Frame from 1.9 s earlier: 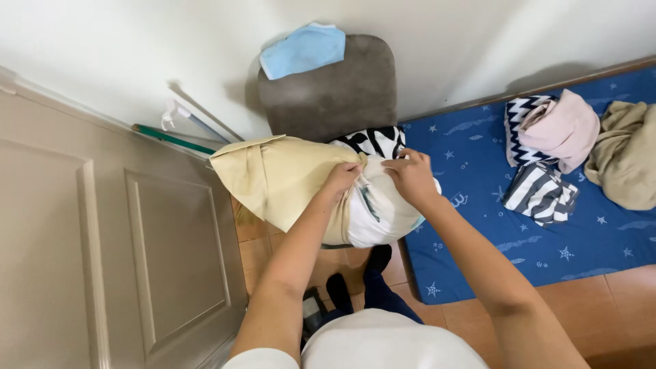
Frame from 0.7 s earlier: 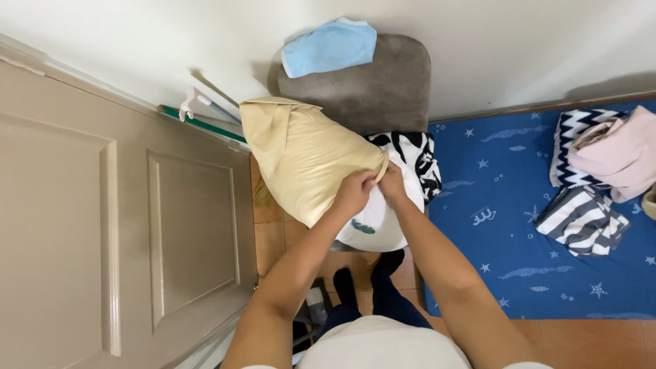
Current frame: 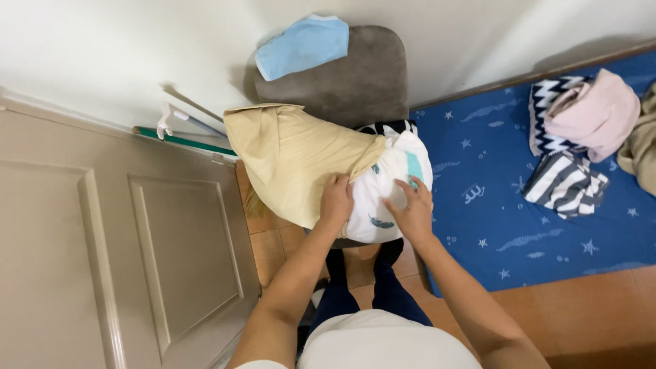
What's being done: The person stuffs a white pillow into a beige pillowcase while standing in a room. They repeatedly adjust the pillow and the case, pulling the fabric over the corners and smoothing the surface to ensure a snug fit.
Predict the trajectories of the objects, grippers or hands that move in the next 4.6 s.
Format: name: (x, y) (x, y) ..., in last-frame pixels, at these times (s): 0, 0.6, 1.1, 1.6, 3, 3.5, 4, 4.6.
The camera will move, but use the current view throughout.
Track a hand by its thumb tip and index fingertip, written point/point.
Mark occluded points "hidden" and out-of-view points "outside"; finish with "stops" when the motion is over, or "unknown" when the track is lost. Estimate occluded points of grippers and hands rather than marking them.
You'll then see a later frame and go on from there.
white pillow with teal print: (387, 191) (378, 196) (364, 179) (405, 175) (399, 177) (385, 186) (384, 197) (399, 182)
beige pillowcase: (299, 162) (287, 171) (247, 169) (311, 182) (314, 152) (302, 150) (302, 155) (313, 156)
left hand: (350, 183)/(349, 177) (351, 173)/(353, 170) (393, 168)/(384, 151) (379, 152)/(378, 143) (382, 152)/(375, 148) (367, 145)/(362, 145) (373, 144)/(373, 143) (377, 190)/(375, 177)
right hand: (389, 200)/(397, 181) (365, 197)/(366, 179) (354, 200)/(361, 178) (383, 198)/(383, 189) (365, 181)/(359, 171) (375, 154)/(389, 136) (354, 179)/(355, 177) (392, 154)/(395, 139)

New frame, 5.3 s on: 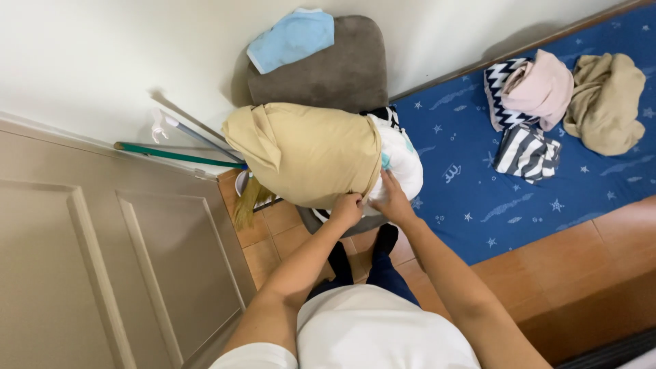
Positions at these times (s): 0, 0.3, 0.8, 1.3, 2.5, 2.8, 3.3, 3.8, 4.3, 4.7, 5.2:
white pillow with teal print: (395, 164) (394, 171) (398, 201) (417, 206) (381, 208) (382, 204) (386, 194) (392, 185) (376, 185) (366, 181) (391, 191)
beige pillowcase: (305, 154) (310, 158) (309, 199) (334, 202) (310, 185) (313, 177) (310, 177) (316, 177) (301, 180) (291, 178) (299, 200)
left hand: (361, 204)/(362, 202) (372, 197)/(370, 196) (371, 168)/(369, 167) (394, 169)/(391, 167) (366, 200)/(369, 193) (350, 221)/(348, 217) (361, 212)/(359, 206) (364, 203)/(362, 199) (339, 201)/(332, 200) (326, 173)/(323, 169) (359, 161)/(365, 164)
right hand: (369, 207)/(381, 168) (381, 186)/(382, 175) (383, 169)/(384, 163) (416, 193)/(423, 154) (367, 174)/(368, 174) (378, 164)/(379, 164) (387, 176)/(390, 171) (392, 218)/(395, 201) (398, 170)/(401, 163) (390, 169)/(393, 158) (376, 201)/(366, 170)

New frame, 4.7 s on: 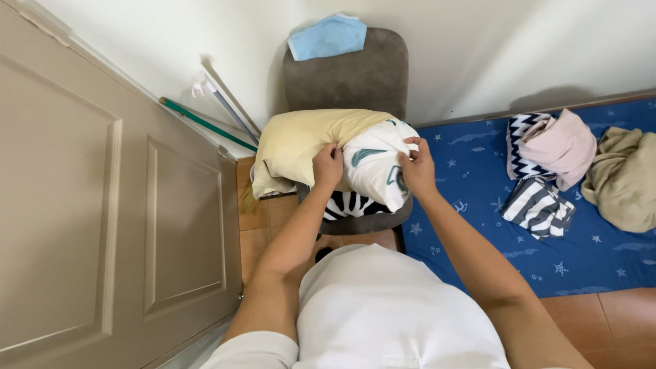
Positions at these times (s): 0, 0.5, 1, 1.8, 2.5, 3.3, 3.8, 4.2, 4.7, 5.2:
white pillow with teal print: (375, 162) (396, 177) (398, 175) (382, 173) (397, 170) (398, 158) (399, 157) (404, 166) (412, 173) (409, 162)
beige pillowcase: (308, 146) (310, 166) (320, 157) (313, 147) (318, 144) (328, 137) (326, 142) (319, 171) (331, 156) (340, 146)
left hand: (340, 148)/(338, 145) (373, 145)/(378, 148) (373, 146)/(376, 145) (361, 145)/(362, 144) (372, 142)/(378, 137) (373, 171)/(364, 165) (363, 157)/(361, 161) (394, 145)/(396, 145) (391, 142)/(396, 134) (382, 178)/(380, 175)
right hand: (400, 153)/(405, 144) (380, 180)/(378, 149) (372, 173)/(368, 165) (399, 157)/(401, 149) (369, 166)/(372, 152) (376, 159)/(370, 156) (393, 155)/(396, 138) (376, 182)/(370, 167) (388, 161)/(390, 146) (417, 166)/(420, 155)

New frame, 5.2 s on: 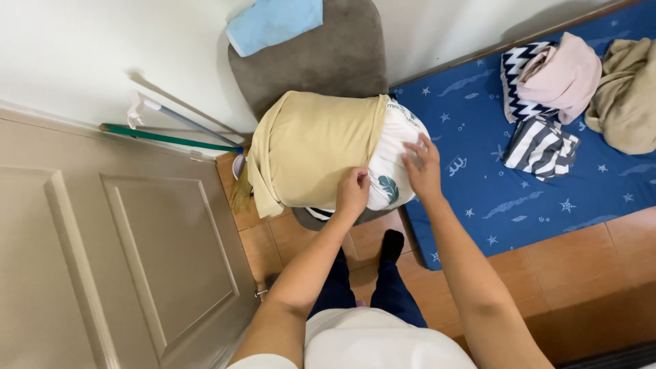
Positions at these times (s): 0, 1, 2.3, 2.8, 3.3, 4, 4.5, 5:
white pillow with teal print: (394, 154) (424, 152) (385, 151) (367, 141) (412, 111) (421, 97) (432, 115) (415, 113)
beige pillowcase: (316, 150) (335, 182) (307, 142) (283, 158) (321, 154) (354, 149) (363, 151) (346, 155)
left hand: (368, 177)/(365, 172) (403, 153)/(408, 150) (335, 164)/(333, 163) (313, 135)/(318, 132) (336, 99)/(335, 91) (335, 105)/(339, 106) (365, 98)/(370, 95) (354, 89)/(352, 82)
right hand: (403, 158)/(404, 144) (406, 172)/(400, 156) (392, 131)/(395, 115) (355, 172)/(348, 156) (384, 105)/(383, 90) (388, 94)/(377, 71) (372, 126)/(367, 122) (370, 117)/(367, 105)

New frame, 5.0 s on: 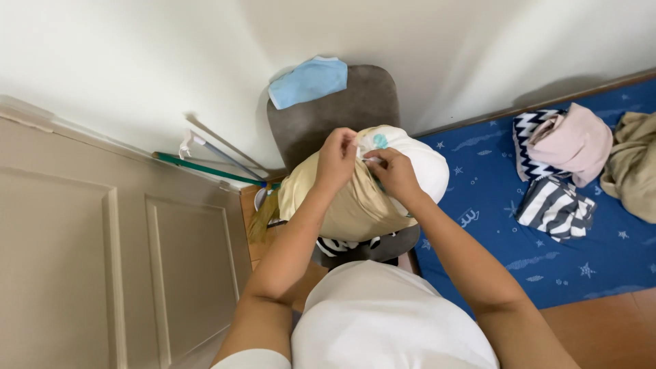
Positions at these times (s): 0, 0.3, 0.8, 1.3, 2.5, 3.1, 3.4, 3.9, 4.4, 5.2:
white pillow with teal print: (408, 166) (398, 169) (367, 164) (370, 129) (344, 162) (334, 164) (335, 158) (343, 163) (361, 181) (370, 173)
beige pillowcase: (343, 197) (333, 197) (320, 199) (338, 189) (347, 197) (358, 184) (355, 181) (339, 183) (371, 198) (369, 188)
left hand: (355, 142)/(354, 135) (358, 166)/(360, 156) (329, 161)/(335, 150) (310, 130)/(316, 122) (390, 178)/(395, 146) (370, 202)/(379, 186) (393, 188)/(394, 179) (324, 115)/(324, 114) (353, 150)/(349, 147) (331, 136)/(335, 142)
right hand: (369, 165)/(368, 155) (363, 165)/(360, 161) (372, 209)/(374, 203) (386, 177)/(385, 174) (425, 144)/(421, 148) (436, 149)/(422, 151) (435, 145)/(423, 150) (382, 158)/(391, 149) (319, 206)/(337, 168) (329, 198)/(328, 164)

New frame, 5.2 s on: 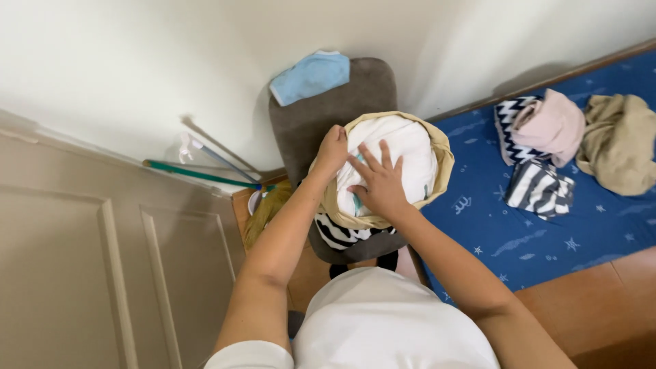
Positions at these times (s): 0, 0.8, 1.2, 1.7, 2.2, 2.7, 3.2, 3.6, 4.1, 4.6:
white pillow with teal print: (387, 164) (388, 155) (385, 156) (396, 159) (405, 164) (409, 155) (415, 155) (398, 152) (365, 139) (369, 133)
beige pillowcase: (384, 179) (371, 172) (357, 157) (364, 161) (374, 166) (379, 161) (372, 166) (358, 162) (347, 151) (347, 144)
left hand: (344, 130)/(347, 136) (344, 138)/(342, 139) (380, 158)/(364, 136) (379, 170)/(379, 150) (386, 163)/(401, 144) (383, 152)/(394, 128) (433, 183)/(440, 152) (408, 192)/(419, 163) (363, 182)/(374, 163) (357, 185)/(346, 171)
right hand: (350, 191)/(349, 157) (346, 174)/(341, 148) (397, 142)/(396, 135) (420, 128)/(435, 105) (436, 108)/(437, 105) (437, 150)/(449, 137) (437, 163)/(434, 157) (422, 164)/(423, 154) (404, 143)/(402, 139) (406, 119)/(406, 119)

